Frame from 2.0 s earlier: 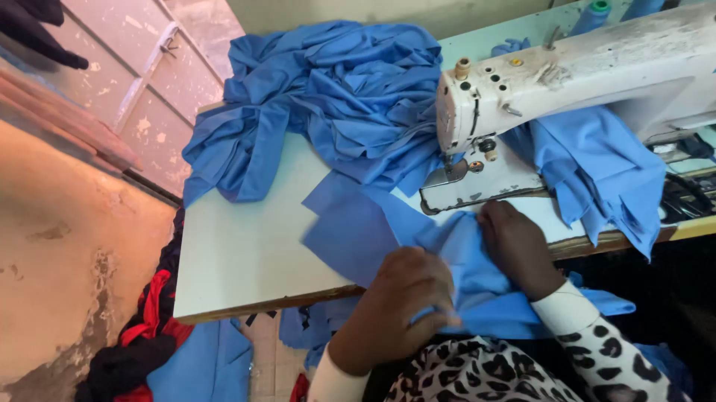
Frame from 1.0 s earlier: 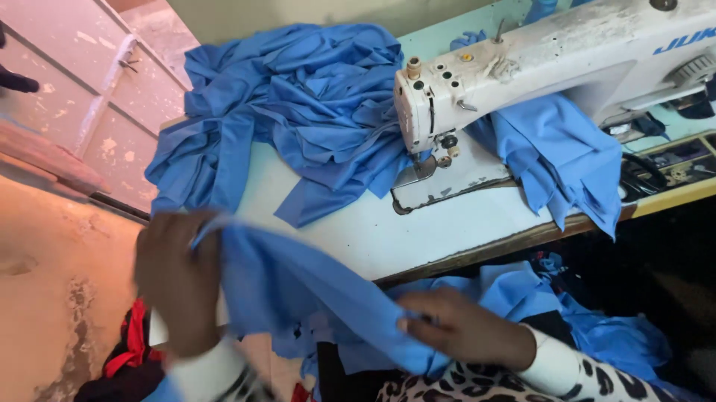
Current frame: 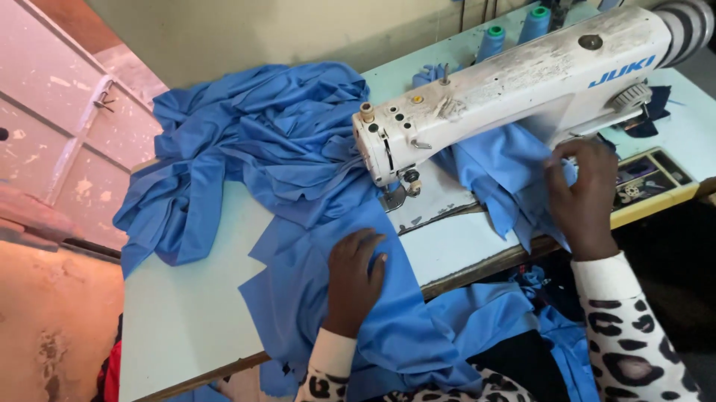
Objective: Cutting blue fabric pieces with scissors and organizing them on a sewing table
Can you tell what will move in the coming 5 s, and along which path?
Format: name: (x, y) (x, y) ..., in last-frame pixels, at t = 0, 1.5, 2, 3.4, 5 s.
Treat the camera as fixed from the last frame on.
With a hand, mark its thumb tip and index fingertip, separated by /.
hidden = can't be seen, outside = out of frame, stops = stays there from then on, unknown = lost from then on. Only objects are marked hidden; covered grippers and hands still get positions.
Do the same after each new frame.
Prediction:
large blue fabric panel: (375, 307) (288, 314) stops
small tapered blue fabric piece: (526, 173) (398, 337) (417, 336) (369, 304) (368, 287)
left hand: (382, 253)/(383, 236) (378, 322)/(402, 318) (409, 316)/(417, 306) (374, 310)/(389, 334) (337, 315)/(345, 285)
right hand: (552, 159)/(554, 158) (384, 333)/(378, 293) (394, 340)/(390, 324) (374, 257)/(361, 247) unknown

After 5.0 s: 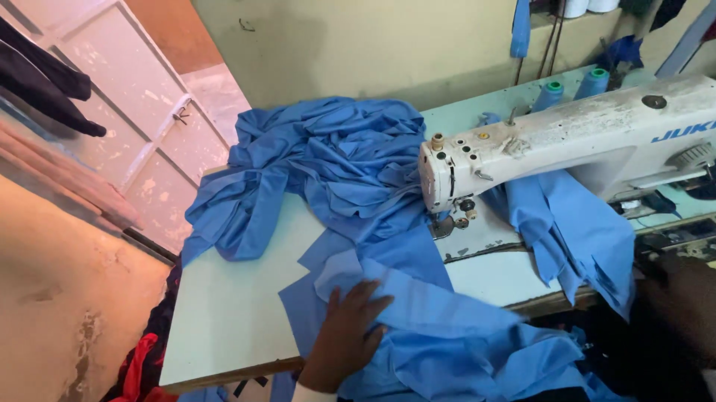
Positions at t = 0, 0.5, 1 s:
small tapered blue fabric piece: (414, 301) (385, 296) (390, 301)
left hand: (381, 324)/(392, 296) (437, 351)/(447, 355) (450, 338)/(462, 343)

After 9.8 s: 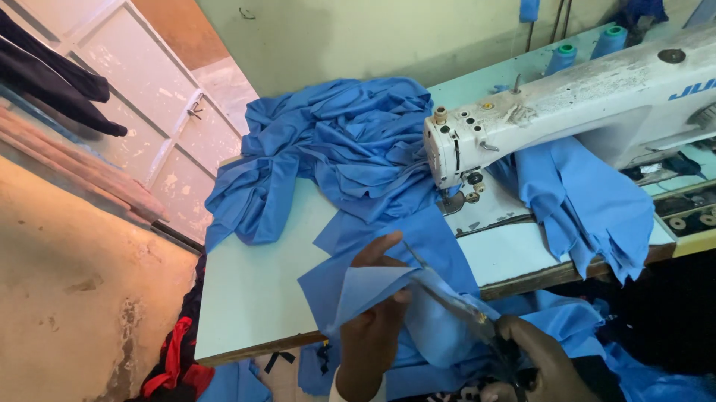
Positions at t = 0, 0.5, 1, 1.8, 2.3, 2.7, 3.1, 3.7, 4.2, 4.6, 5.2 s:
large blue fabric panel: (420, 251) (420, 251) (420, 251) (420, 251) (420, 251) (420, 251) (420, 251) (420, 251) (420, 251) (383, 250) (384, 270)
small tapered blue fabric piece: (414, 304) (404, 316) (413, 319) (434, 316) (446, 322) (459, 328) (448, 339) (448, 327) (469, 342) stops
black-handled scissors: hidden hidden (468, 325) (472, 317) (475, 320) (528, 290) (556, 288) (532, 212) stops
left hand: (401, 280)/(396, 245) (346, 270)/(356, 299) (383, 282)/(401, 300) (412, 280)/(416, 306) (435, 287)/(425, 316) (446, 290)/(454, 299) (440, 283)/(435, 296) (440, 265)/(444, 277) (457, 269)/(451, 270) (459, 261)/(450, 268) (455, 268)/(451, 258)

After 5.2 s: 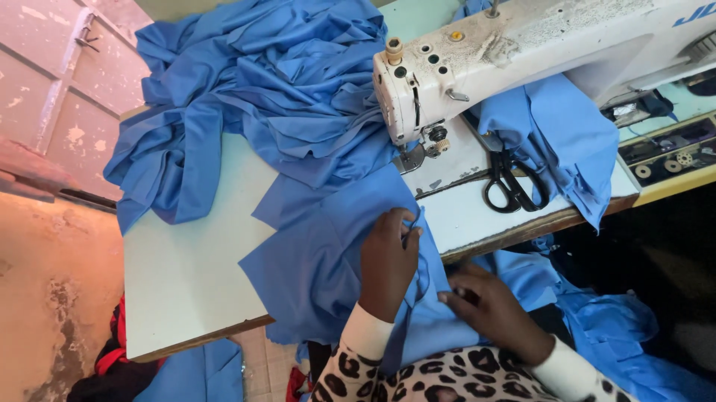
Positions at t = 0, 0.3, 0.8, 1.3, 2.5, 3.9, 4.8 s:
large blue fabric panel: (333, 257) (339, 254) (344, 240) (322, 268) stops
small tapered blue fabric piece: (431, 307) (432, 308) (443, 304) (446, 304) (438, 339) (388, 316) (423, 323)
black-handled scissors: (501, 163) (501, 163) (501, 163) (501, 163) hidden (515, 218) (543, 275)
left hand: (417, 232)/(413, 221) (421, 230)/(419, 212) (441, 240)/(415, 250) (454, 266)/(421, 245) (428, 281)/(436, 259) (371, 245)/(391, 243) (438, 265)/(451, 251)
right hand: (439, 297)/(452, 298) (443, 299)/(456, 304) (450, 292)/(465, 297) (466, 215)/(455, 188) (472, 224)/(473, 206) (534, 264)/(534, 250) (541, 325)/(556, 326)

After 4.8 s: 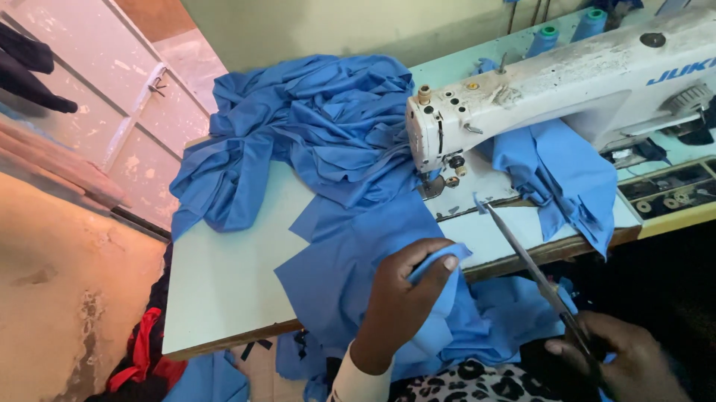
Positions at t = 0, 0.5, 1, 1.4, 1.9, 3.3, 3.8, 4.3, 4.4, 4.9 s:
large blue fabric panel: (352, 274) (352, 274) (352, 274) (359, 272) (359, 272) (377, 270) (383, 264) (381, 262) (379, 263) (368, 257)
small tapered blue fabric piece: (439, 307) (419, 306) (440, 294) (450, 309) (447, 308) (488, 288) (490, 245) (487, 245) (486, 245) (477, 247)
black-handled scissors: (550, 296) (508, 194) stops
left hand: (452, 254)/(463, 249) (421, 253)/(413, 261) (438, 240)/(436, 252) (435, 246)/(431, 241) (437, 238)/(431, 231) (454, 252)/(445, 219) (446, 208)/(435, 184) (443, 204)/(434, 182) (442, 204)/(434, 182) (433, 209)/(436, 184)
right hand: (551, 344)/(565, 346) (515, 225)/(527, 215) (450, 290)/(450, 295) (468, 299)/(451, 302) (465, 306)/(464, 303) (510, 257)/(507, 271) (615, 155)/(636, 137) (620, 164)/(628, 125) (620, 170)/(619, 143) (619, 159)/(637, 122)

